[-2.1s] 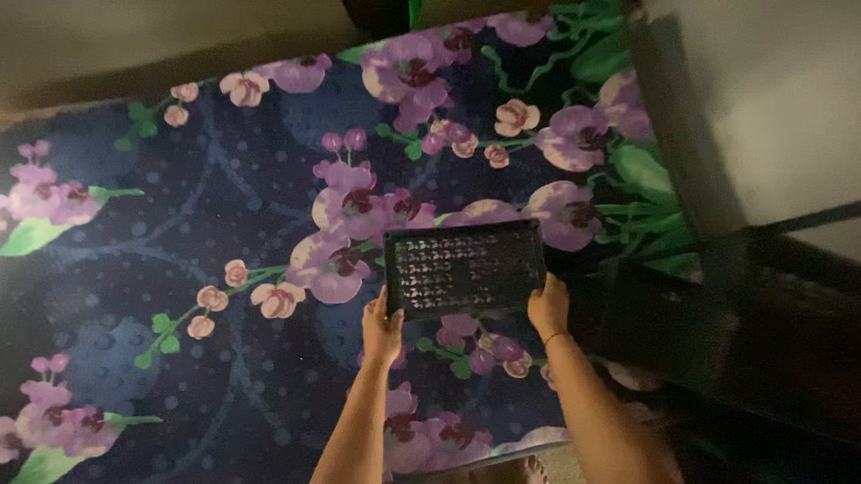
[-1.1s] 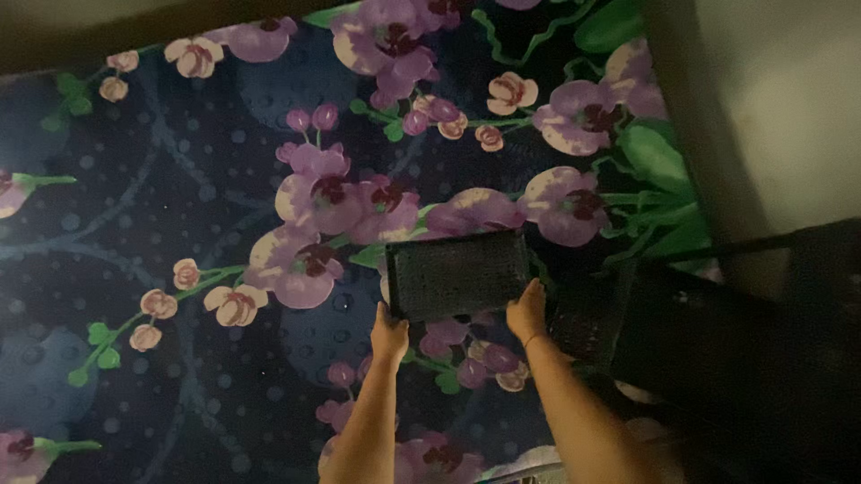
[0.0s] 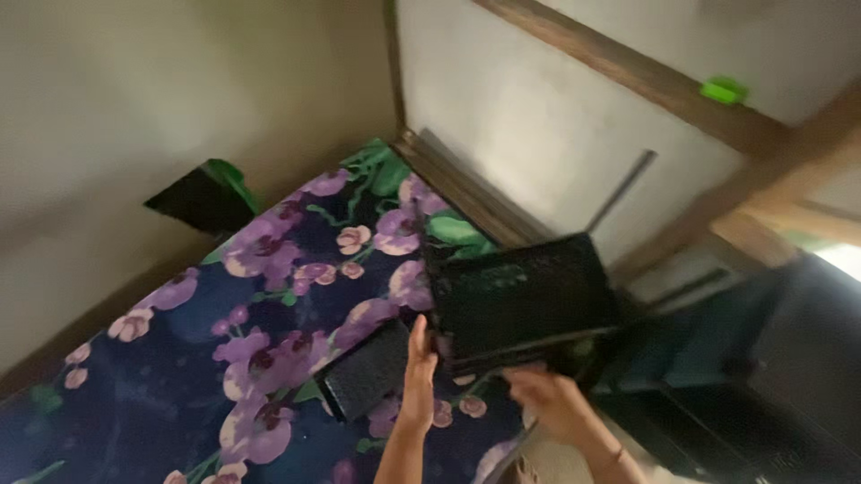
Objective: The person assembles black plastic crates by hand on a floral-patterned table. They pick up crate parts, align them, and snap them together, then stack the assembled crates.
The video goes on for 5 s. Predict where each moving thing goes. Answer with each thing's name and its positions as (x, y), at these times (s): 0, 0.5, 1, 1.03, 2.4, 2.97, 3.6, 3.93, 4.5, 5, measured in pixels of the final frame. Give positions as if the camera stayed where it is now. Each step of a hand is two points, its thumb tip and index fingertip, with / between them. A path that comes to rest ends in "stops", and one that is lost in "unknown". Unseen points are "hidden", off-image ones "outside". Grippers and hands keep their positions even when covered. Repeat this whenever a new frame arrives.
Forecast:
black plastic tiered rack: (522, 300) (498, 291) (499, 273) (497, 273) (531, 271) (531, 271) (523, 269) (532, 259) stops
black tube rod: hidden (473, 278) (473, 278) (473, 278) (454, 270) (453, 272) (448, 233) (434, 251) (290, 358) (337, 368)
left hand: (429, 347)/(420, 318) (441, 316)/(429, 284) (433, 276)/(423, 260) (430, 276)/(421, 262) (458, 310)/(443, 291) (454, 310)/(440, 291) (455, 314)/(445, 296) (429, 334)/(424, 298) (329, 369)/(329, 360) (346, 410)/(333, 413)
right hand: (519, 390)/(516, 383) (605, 295)/(613, 275) (601, 276)/(608, 257) (600, 275)/(609, 255) (432, 282)/(447, 304) (433, 287)/(445, 309) (428, 272)/(441, 286) (425, 295)/(421, 297) (361, 365)/(353, 357) (383, 364)/(378, 362)

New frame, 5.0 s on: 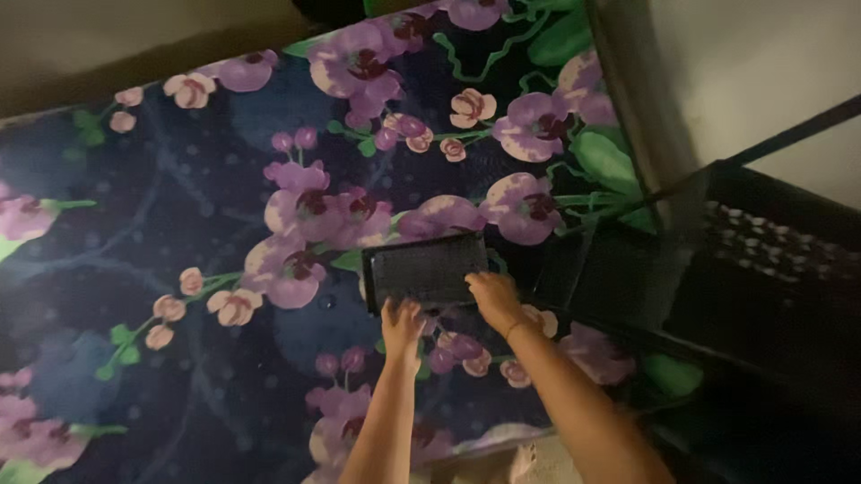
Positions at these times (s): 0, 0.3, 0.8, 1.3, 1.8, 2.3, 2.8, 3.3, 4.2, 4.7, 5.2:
black plastic tiered rack: (760, 276) (760, 276) (760, 276) (760, 276) (760, 276) (760, 276) (680, 265) (660, 260) (713, 286) stops
black tube rod: outside outside outside outside outside outside outside outside (766, 398) (461, 305) (434, 289)
left hand: (411, 310)/(394, 301) (420, 310)/(414, 298) (424, 309)/(421, 300) (468, 302)/(462, 278) (700, 397)/(712, 377) outside outside (835, 424)/outside (603, 363)/(614, 312) (389, 301)/(367, 286) (393, 301)/(373, 288)
right hand: (473, 288)/(467, 281) (467, 282)/(462, 283) (467, 288)/(456, 275) (482, 312)/(481, 285) (716, 441)/(711, 418) outside outside outside (777, 400)/(800, 379) (494, 308)/(486, 294) (465, 286)/(457, 281)

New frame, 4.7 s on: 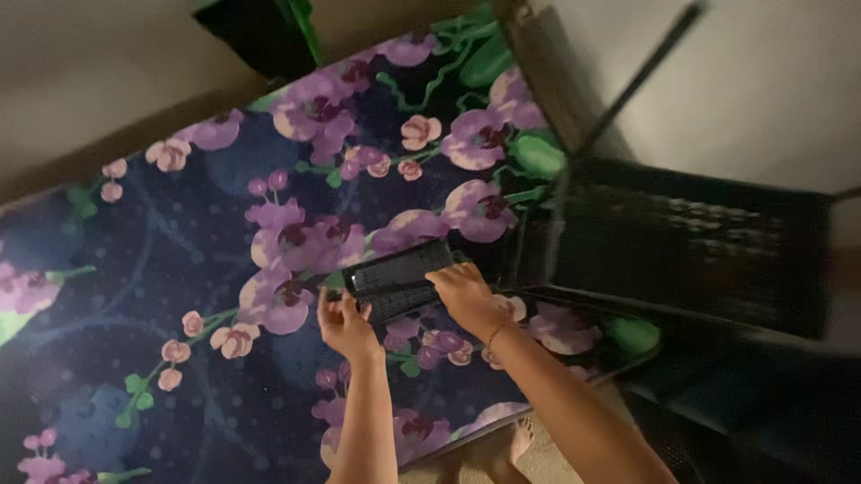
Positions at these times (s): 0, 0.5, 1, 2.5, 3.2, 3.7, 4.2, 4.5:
black plastic tiered rack: (686, 249) (686, 249) (686, 249) (636, 251) (622, 258) (629, 268) stops
black tube rod: (639, 78) (639, 78) (639, 78) (639, 78) (566, 135) (576, 146) (563, 150) (569, 148)
left hand: (347, 298)/(327, 289) (368, 310)/(349, 302) (376, 311)/(364, 302) (565, 197)/(546, 165) (543, 220)/(551, 192) (561, 221)/(561, 186) (541, 227)/(547, 197) (550, 231)/(541, 201)
right hand: (438, 287)/(428, 276) (429, 283)/(422, 281) (426, 282)/(428, 282) (579, 201)/(593, 169) (549, 158)/(556, 141) (558, 164)/(555, 159) (541, 165)/(536, 170) (542, 163)/(541, 167)

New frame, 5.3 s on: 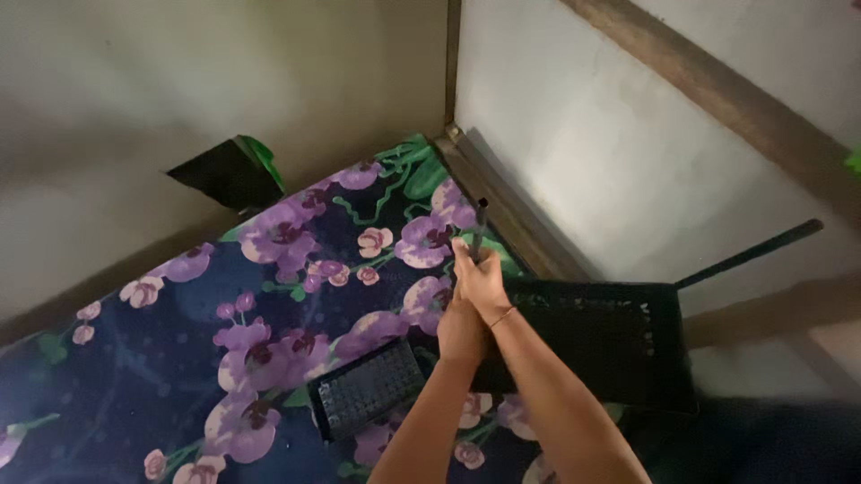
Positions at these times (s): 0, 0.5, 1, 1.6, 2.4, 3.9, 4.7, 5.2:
black plastic tiered rack: (589, 344) (593, 348) (587, 345) (591, 344) (582, 333) (549, 308) stops
black tube rod: (478, 239) (485, 245) (484, 247) (491, 249) (480, 232) (378, 397) hidden hidden
left hand: (489, 306)/(478, 278) (493, 306)/(478, 271) (494, 306)/(480, 275) (492, 301)/(480, 260) (458, 305)/(446, 261) (370, 416)/(376, 419) (365, 369)/(376, 345) (642, 336)/(612, 274)
right hand: (454, 240)/(463, 265) (457, 238)/(470, 268) (450, 255)/(468, 267) (453, 249)/(471, 269) (458, 264)/(453, 264) (409, 392)/(398, 378) (444, 424)/(434, 401) (710, 300)/(697, 281)

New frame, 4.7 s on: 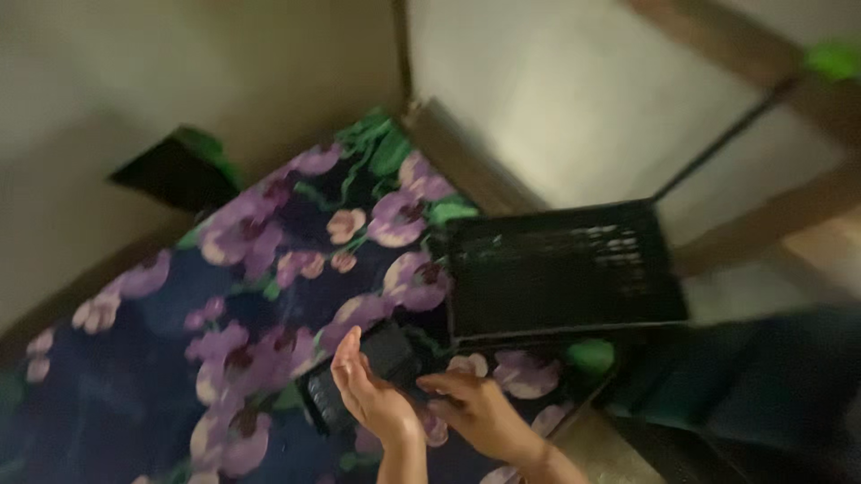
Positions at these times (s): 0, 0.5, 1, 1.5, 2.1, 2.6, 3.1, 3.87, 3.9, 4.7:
black plastic tiered rack: (562, 272) (562, 272) (515, 277) (519, 288) (515, 293) (512, 296) (515, 287) (575, 263) stops
black tube rod: (724, 138) (724, 138) (739, 150) (721, 167) (757, 167) (741, 172) (825, 154) (492, 250) (465, 259) (358, 372)
left hand: (347, 363)/(355, 335) (636, 282)/(598, 222) (639, 286)/(600, 205) (640, 299)/(605, 210) (638, 306)/(601, 218) (626, 300)/(603, 218) (640, 302)/(604, 217) (430, 317)/(418, 295) (411, 325)/(400, 303) (336, 430)/(335, 420)
right hand: (441, 406)/(428, 383) (703, 234)/(686, 216) (646, 199)/(661, 187) (642, 175)/(639, 196) (651, 173)/(653, 206) (649, 205)/(644, 216) (684, 191)/(672, 205) (499, 282)/(493, 260) (483, 292)/(475, 269) (401, 365)/(400, 367)

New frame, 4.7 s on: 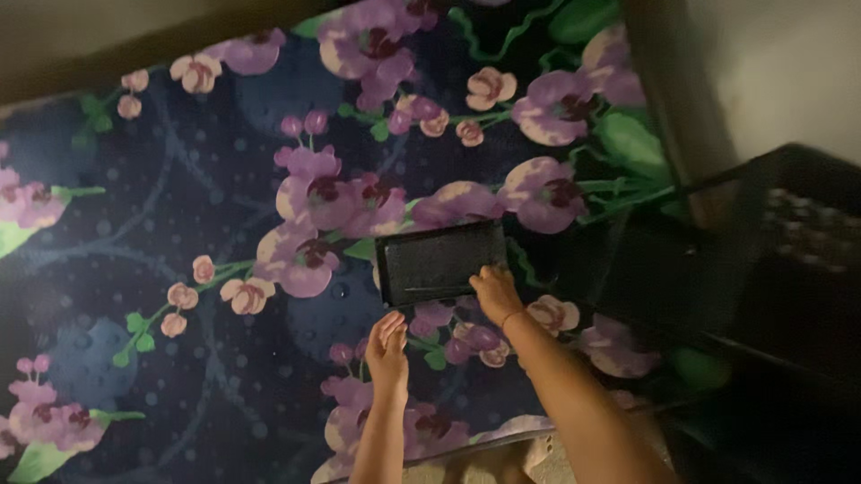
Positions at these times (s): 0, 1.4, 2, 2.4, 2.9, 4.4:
small black plastic hook: hidden hidden (665, 252) (683, 268) (651, 303) (460, 294)
left hand: (396, 327)/(397, 315) (618, 310)/(604, 278) (659, 278)/(641, 243) (676, 293)/(658, 262) (612, 330)/(612, 283) (446, 298)/(449, 289)
right hand: (478, 286)/(474, 286) (648, 433)/(645, 419) (670, 276)/(669, 261) (684, 269)/(681, 272) (695, 328)/(683, 292) (464, 293)/(466, 286)

